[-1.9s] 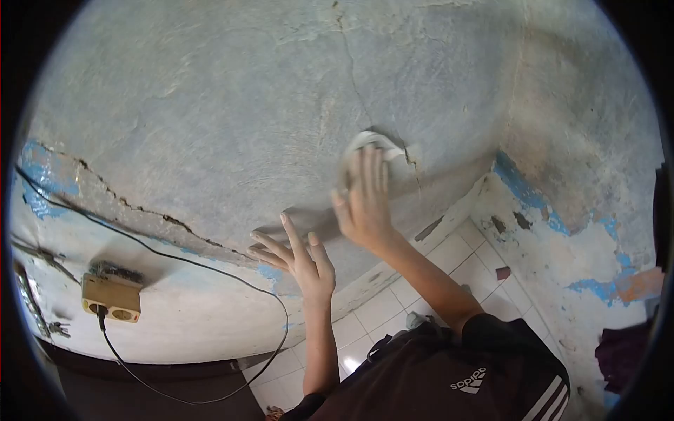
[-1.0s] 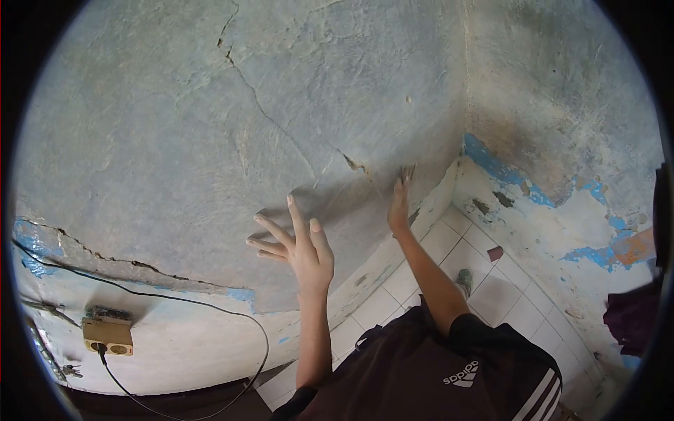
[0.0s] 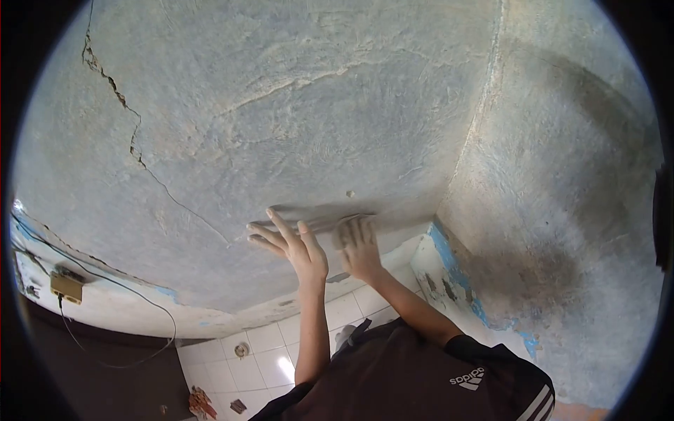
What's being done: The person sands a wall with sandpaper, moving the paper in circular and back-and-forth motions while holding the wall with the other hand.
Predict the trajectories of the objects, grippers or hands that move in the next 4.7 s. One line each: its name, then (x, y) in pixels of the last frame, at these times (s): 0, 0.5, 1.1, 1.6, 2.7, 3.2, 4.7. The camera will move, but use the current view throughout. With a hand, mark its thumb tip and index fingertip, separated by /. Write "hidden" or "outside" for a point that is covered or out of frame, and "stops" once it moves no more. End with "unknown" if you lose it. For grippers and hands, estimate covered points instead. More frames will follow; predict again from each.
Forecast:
pale gray sandpaper piece: (354, 228) (358, 198) (351, 178) (272, 214) (304, 272) (302, 265) (425, 136)
left hand: (300, 225)/(268, 210) (321, 226)/(293, 207) (307, 232)/(283, 210) (197, 264)/(178, 247) unknown
right hand: (338, 249)/(338, 223) (342, 222)/(348, 192) (324, 206)/(341, 167) (257, 242)/(266, 207) (287, 271)/(305, 261) (278, 265)/(302, 246) (392, 168)/(417, 134)

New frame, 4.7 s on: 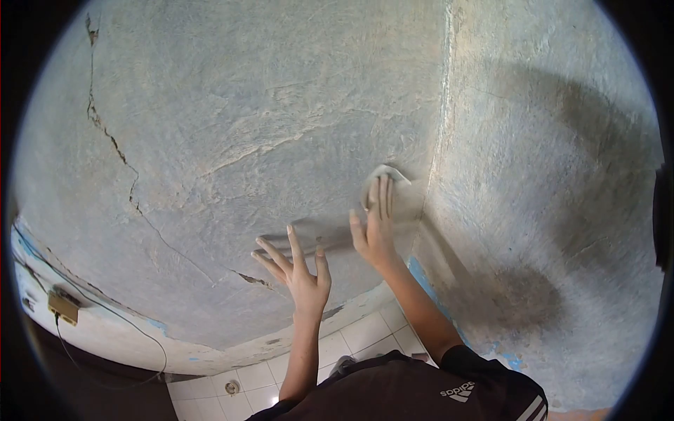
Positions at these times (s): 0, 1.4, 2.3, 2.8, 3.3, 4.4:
pale gray sandpaper piece: (383, 183) (284, 167) (277, 185) (187, 248) (174, 279) (195, 272)
left hand: (320, 251)/(291, 228) (273, 254)/(247, 236) unknown
right hand: (354, 215)/(376, 182) (283, 197)/(266, 161) (261, 224)/(264, 177) (178, 280)/(177, 242) (169, 300)/(164, 274) (184, 292)/(188, 266)

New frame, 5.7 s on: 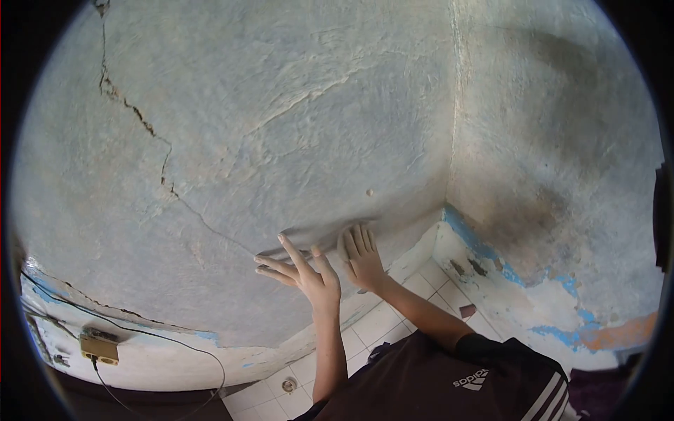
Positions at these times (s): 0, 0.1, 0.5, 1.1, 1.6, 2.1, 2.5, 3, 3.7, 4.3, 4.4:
pale gray sandpaper piece: (354, 238) (362, 232) (384, 189) (382, 178) (351, 188) (314, 211) (257, 266) (255, 302) (286, 281) (264, 242) (273, 250)
left hand: (315, 251)/(282, 237) (323, 244)/(290, 231) (349, 224)/(316, 213) (347, 223)/(313, 212) (337, 226)/(301, 213) unknown
right hand: (341, 258)/(342, 232) (351, 250)/(355, 223) (370, 215)/(371, 186) (369, 209)/(372, 175) (344, 222)/(341, 185) (312, 248)/(306, 209) (258, 294)/(251, 260) (252, 324)/(246, 299) (270, 302)/(280, 278) (250, 277)/(257, 243) (257, 282)/(265, 250)

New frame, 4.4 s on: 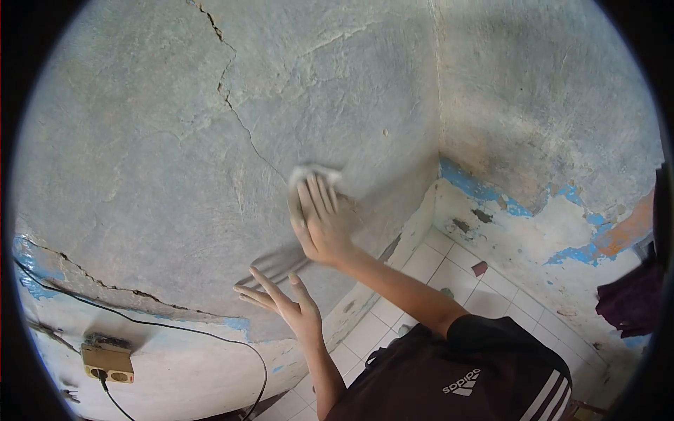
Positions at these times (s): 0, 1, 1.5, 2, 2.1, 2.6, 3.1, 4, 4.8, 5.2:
pale gray sandpaper piece: (313, 185) (389, 100) (397, 78) (392, 90) (387, 122) (382, 119) (344, 142) (293, 247) (337, 257) (367, 189)
left hand: (293, 278)/(252, 271) (355, 199)/(314, 196) (357, 183)/(319, 183) (363, 165)/(318, 174) (368, 152)/(319, 160) (376, 149)/(334, 143) (342, 195)/(304, 193) (263, 293)/(232, 284) (302, 267)/(270, 250) (315, 255)/(282, 237)
right hand: (298, 225)/(304, 188) (377, 128)/(383, 101) (387, 107)/(390, 81) (382, 118)/(387, 88) (380, 149)/(379, 119) (379, 145)/(371, 117) (349, 173)/(330, 147) (287, 278)/(283, 245) (319, 272)/(335, 248) (348, 218)/(358, 194)

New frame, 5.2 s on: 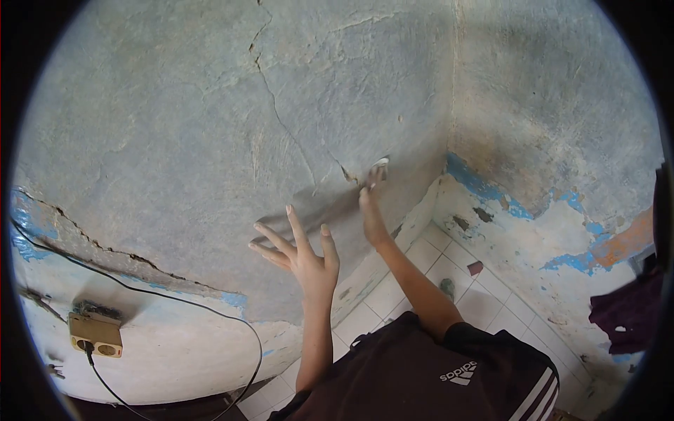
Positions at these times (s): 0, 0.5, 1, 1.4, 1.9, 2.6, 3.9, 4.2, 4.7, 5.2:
pale gray sandpaper piece: (378, 172) (385, 122) (420, 93) (425, 102) (423, 104) (418, 53) (325, 107) (277, 194) (294, 230) (321, 249)
left hand: (324, 231)/(293, 209) (371, 166)/(338, 146) (404, 136)/(374, 118) (419, 125)/(395, 103) (429, 115)/(407, 92) (382, 51)/(357, 25) (305, 217)/(273, 204) (261, 262)/(228, 252) (275, 284)/(248, 268) (304, 264)/(278, 244)
right hand: (357, 198)/(369, 176) (382, 150)/(379, 115) (419, 116)/(406, 97) (420, 127)/(414, 102) (414, 131)/(413, 105) (412, 83)/(405, 53) (306, 156)/(305, 107) (264, 240)/(257, 201) (279, 258)/(275, 232) (308, 263)/(320, 240)

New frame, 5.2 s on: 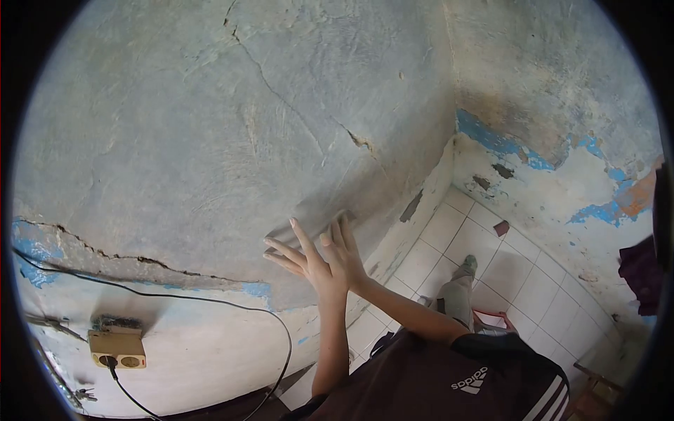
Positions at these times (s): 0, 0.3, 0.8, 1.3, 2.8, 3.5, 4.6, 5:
pale gray sandpaper piece: (340, 223) (382, 173) (382, 127) (394, 50) (429, 39) outside outside outside
left hand: (323, 239)/(293, 222) (334, 229)/(300, 212) (357, 199)/(321, 180) (385, 127)/(343, 114) (407, 84)/(371, 74) (425, 79)/(397, 64) (423, 78)/(393, 59) (372, 113)/(334, 97)
right hand: (329, 240)/(338, 213) (367, 188)/(383, 167) (368, 157)/(383, 126) (379, 80)/(382, 50) (419, 61)/(421, 36) outside unknown

